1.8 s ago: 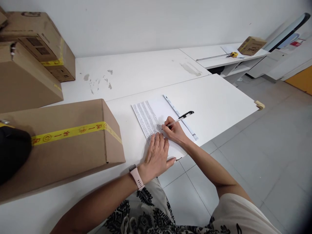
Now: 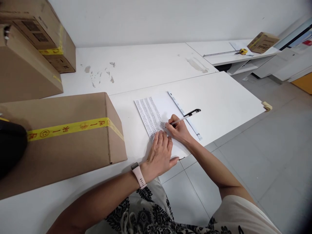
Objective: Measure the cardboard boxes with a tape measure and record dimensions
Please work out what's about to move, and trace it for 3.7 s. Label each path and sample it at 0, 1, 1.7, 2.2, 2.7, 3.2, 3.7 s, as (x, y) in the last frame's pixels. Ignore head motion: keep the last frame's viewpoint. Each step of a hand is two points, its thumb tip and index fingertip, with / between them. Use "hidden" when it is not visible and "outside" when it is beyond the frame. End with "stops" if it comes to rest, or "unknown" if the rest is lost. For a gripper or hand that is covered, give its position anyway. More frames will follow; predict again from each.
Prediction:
black and clear pen: (184, 118) (185, 117) (185, 117) (185, 117) (185, 117) (186, 122) (155, 129)
right hand: (166, 124)/(171, 126) (166, 124)/(171, 125) (167, 124)/(172, 125) (167, 124)/(172, 125) (168, 123)/(172, 125) (169, 118)/(170, 118) (170, 119)/(166, 111)

